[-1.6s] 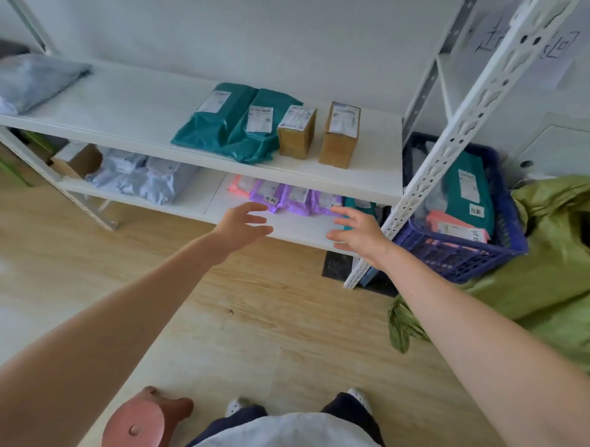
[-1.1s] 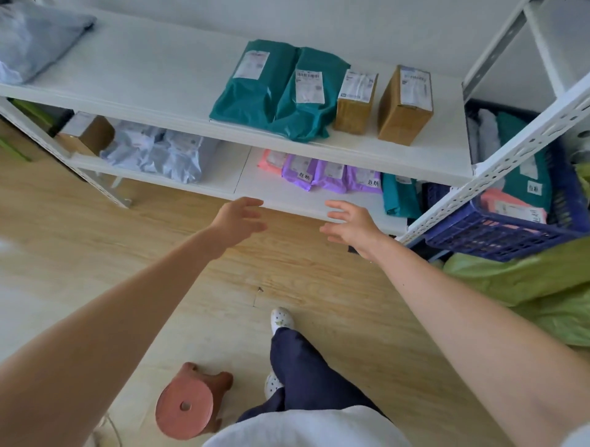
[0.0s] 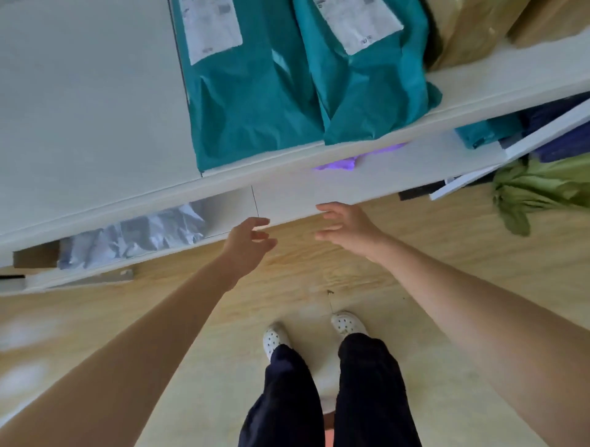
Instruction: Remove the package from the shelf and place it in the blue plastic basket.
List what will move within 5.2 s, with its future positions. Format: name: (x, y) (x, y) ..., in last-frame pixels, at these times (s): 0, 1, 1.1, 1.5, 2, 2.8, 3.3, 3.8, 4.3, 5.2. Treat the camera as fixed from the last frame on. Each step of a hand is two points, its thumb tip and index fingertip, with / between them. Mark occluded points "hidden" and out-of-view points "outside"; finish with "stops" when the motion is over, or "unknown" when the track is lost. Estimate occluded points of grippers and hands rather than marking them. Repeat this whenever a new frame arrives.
pink mailer package: (293, 153) (293, 153) (293, 153) (287, 149) (284, 150) (271, 185) (266, 189) (240, 177) (248, 174) (248, 174)
narrow purple mailer with handwritten sticker: (337, 165) (337, 165) (337, 165) (337, 165) (337, 165) (337, 165) (337, 165) (337, 165) (337, 165) (328, 146)
left hand: (277, 239)/(271, 221) (295, 172)/(288, 152) (289, 164)/(283, 144) (280, 155)/(274, 133) (274, 166)/(259, 138) (268, 214)/(248, 188) (259, 217)/(243, 189) (232, 196)/(215, 171) (258, 173)/(248, 153) (322, 165)/(301, 153)
right hand: (314, 237)/(316, 206) (323, 173)/(327, 150) (316, 169)/(320, 144) (295, 160)/(296, 133) (295, 163)/(294, 141) (292, 201)/(295, 171) (286, 205)/(288, 177) (262, 186)/(260, 167) (301, 180)/(302, 151) (350, 163)/(353, 145)

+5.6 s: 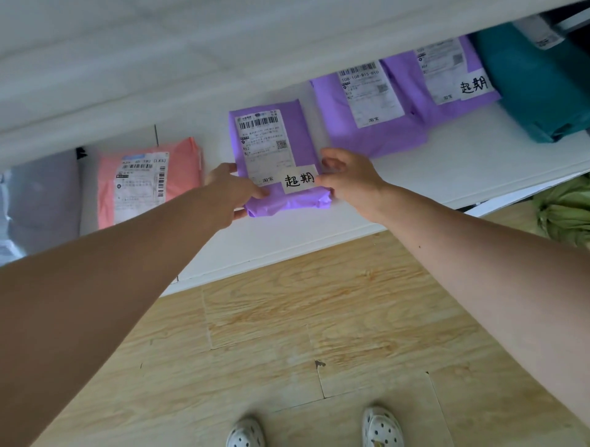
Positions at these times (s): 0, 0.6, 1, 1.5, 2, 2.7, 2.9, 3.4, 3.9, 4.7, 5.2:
narrow purple mailer with handwritten sticker: (277, 157) (273, 195) (322, 232) outside hidden hidden hidden hidden outside outside outside
left hand: (269, 200)/(244, 168) (257, 252)/(236, 202) (304, 313)/(271, 243) outside unknown
right hand: (318, 182)/(318, 158) (316, 231)/(318, 186) (378, 282)/(373, 220) outside unknown

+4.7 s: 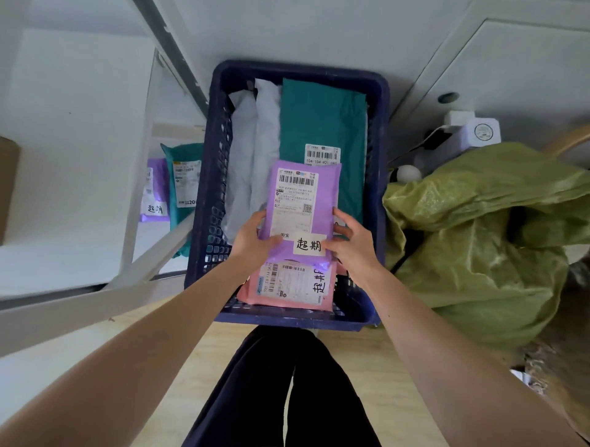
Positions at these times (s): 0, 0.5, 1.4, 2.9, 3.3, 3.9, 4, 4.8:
narrow purple mailer with handwritten sticker: (301, 213) (296, 212) (297, 214) (300, 193) (294, 201) stops
left hand: (279, 238)/(269, 204) (273, 229)/(266, 203) (276, 224)/(272, 218) (275, 209)/(263, 215) (273, 220)/(260, 227) (275, 278)/(268, 265) (270, 281)/(267, 266) (255, 278)/(262, 265)
right hand: (320, 244)/(329, 212) (312, 240)/(322, 213) (318, 236)/(327, 218) (317, 217)/(324, 208) (314, 225)/(322, 214) (318, 286)/(328, 258) (319, 295)/(327, 265) (331, 292)/(336, 253)

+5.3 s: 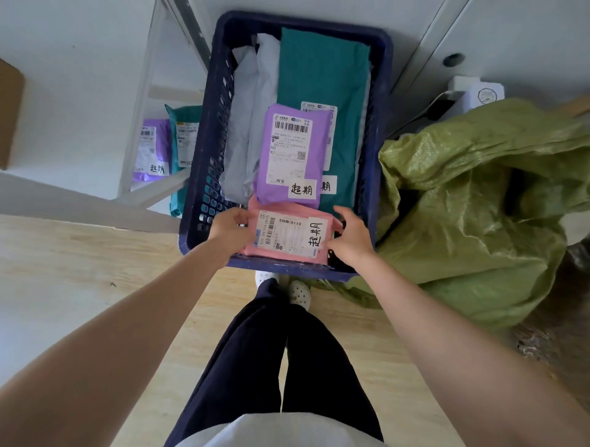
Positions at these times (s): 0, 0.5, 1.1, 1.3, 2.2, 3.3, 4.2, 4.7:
purple mailer without sticker: hidden hidden (82, 175) (82, 175) (82, 175) (82, 175) (85, 160) (51, 157)
left hand: (249, 239)/(254, 217) (235, 254)/(238, 223) outside outside outside (63, 172)/(60, 153) (72, 169)/(65, 145) (50, 175)/(38, 149)
right hand: (325, 244)/(335, 207) (306, 252)/(322, 210) (88, 352)/(133, 285) (6, 389)/(56, 321) outside/(19, 243) (90, 175)/(109, 153) (98, 172)/(110, 150) (71, 176)/(70, 146)

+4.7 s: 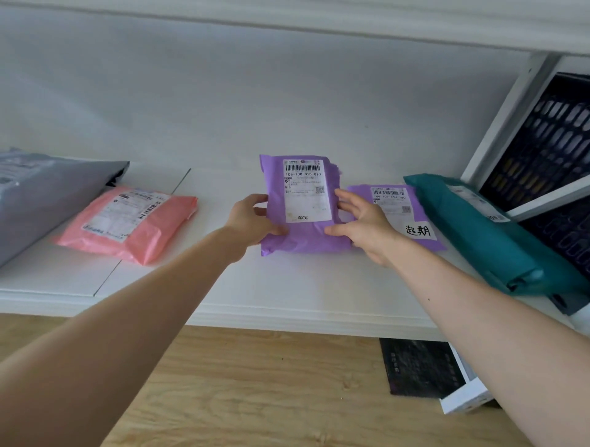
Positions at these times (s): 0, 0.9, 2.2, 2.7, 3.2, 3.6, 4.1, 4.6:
purple mailer without sticker: (302, 204) (221, 232) (237, 229) stops
wide purple mailer with handwritten sticker: (395, 215) (395, 215) (391, 217) (383, 217) (377, 205) (383, 211) (513, 275) hidden
left hand: (286, 233)/(271, 202) (201, 242)/(193, 213) (373, 227)/(353, 197) (372, 231)/(351, 197) (361, 229)/(348, 188) (363, 238)/(349, 189) (503, 300)/(456, 211) unknown
right hand: (324, 232)/(335, 191) (247, 252)/(263, 208) (414, 227)/(422, 191) (406, 233)/(416, 202) (409, 237)/(415, 187) (419, 247)/(423, 193) outside unknown

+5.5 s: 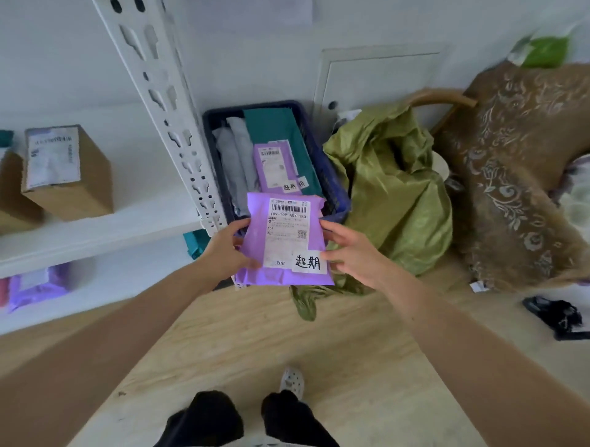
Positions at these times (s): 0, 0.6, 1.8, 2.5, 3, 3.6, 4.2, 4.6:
wide purple mailer with handwritten sticker: (285, 239) (298, 195) (270, 126) (267, 120) (262, 131) stops
left hand: (258, 270)/(252, 222) (279, 221)/(265, 188) (260, 144)/(246, 126) (259, 139)/(255, 109) (257, 154)/(252, 127) (254, 148)/(252, 125) (262, 129)/(260, 104) (275, 151)/(273, 122)
right hand: (319, 258)/(313, 223) (329, 204)/(317, 179) (291, 129)/(283, 116) (287, 141)/(273, 112) (280, 150)/(265, 124) (281, 146)/(268, 120) (293, 123)/(287, 102) (300, 151)/(298, 123)

